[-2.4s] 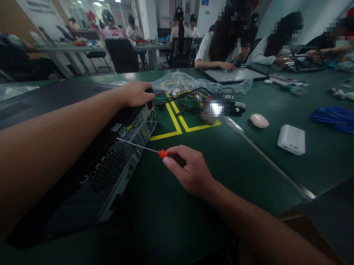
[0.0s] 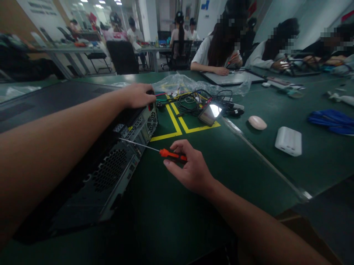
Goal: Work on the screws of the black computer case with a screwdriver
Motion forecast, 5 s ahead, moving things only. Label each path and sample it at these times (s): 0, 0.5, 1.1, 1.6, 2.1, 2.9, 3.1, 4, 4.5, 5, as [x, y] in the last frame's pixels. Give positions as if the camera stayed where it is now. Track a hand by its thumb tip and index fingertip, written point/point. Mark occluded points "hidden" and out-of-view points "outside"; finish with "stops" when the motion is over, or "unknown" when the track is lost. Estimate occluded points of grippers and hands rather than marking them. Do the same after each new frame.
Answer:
right hand: [164, 160]/[169, 153] [165, 158]/[169, 155] [163, 157]/[165, 158] [165, 161]/[170, 156] [164, 159]/[169, 155] [162, 164]/[169, 156] [164, 162]/[169, 156] [164, 159]/[168, 156] [164, 156]/[163, 158] [165, 160]/[170, 156]

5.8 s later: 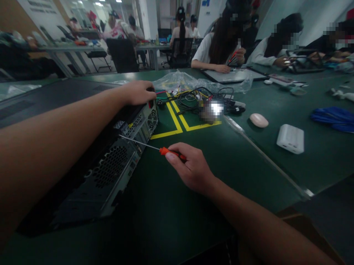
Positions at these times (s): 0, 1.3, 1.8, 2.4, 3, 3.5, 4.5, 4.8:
right hand: [164, 154]/[166, 156] [166, 157]/[168, 155] [163, 158]/[166, 155] [165, 159]/[170, 154] [165, 157]/[168, 156] [162, 161]/[166, 154] [166, 159]/[171, 155] [165, 158]/[169, 155]

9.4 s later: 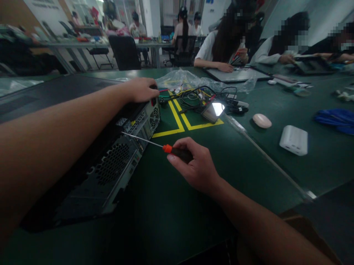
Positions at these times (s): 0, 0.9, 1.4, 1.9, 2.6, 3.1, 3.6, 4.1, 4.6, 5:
right hand: [168, 157]/[172, 153] [168, 158]/[173, 155] [168, 157]/[173, 154] [168, 156]/[171, 154] [166, 161]/[171, 153] [171, 157]/[174, 153] [170, 157]/[173, 154] [170, 158]/[172, 151] [169, 154]/[171, 150] [166, 154]/[165, 157]

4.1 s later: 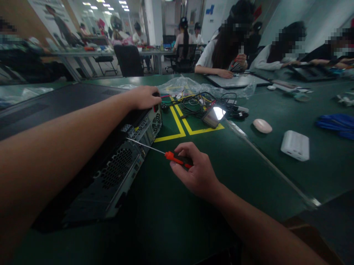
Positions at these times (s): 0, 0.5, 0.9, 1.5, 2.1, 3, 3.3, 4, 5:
right hand: [172, 163]/[174, 156] [171, 158]/[173, 154] [168, 158]/[166, 161] [167, 166]/[173, 159] [166, 167]/[171, 161] [163, 168]/[167, 160] [165, 166]/[169, 162] [162, 169]/[166, 160] [165, 165]/[166, 162]

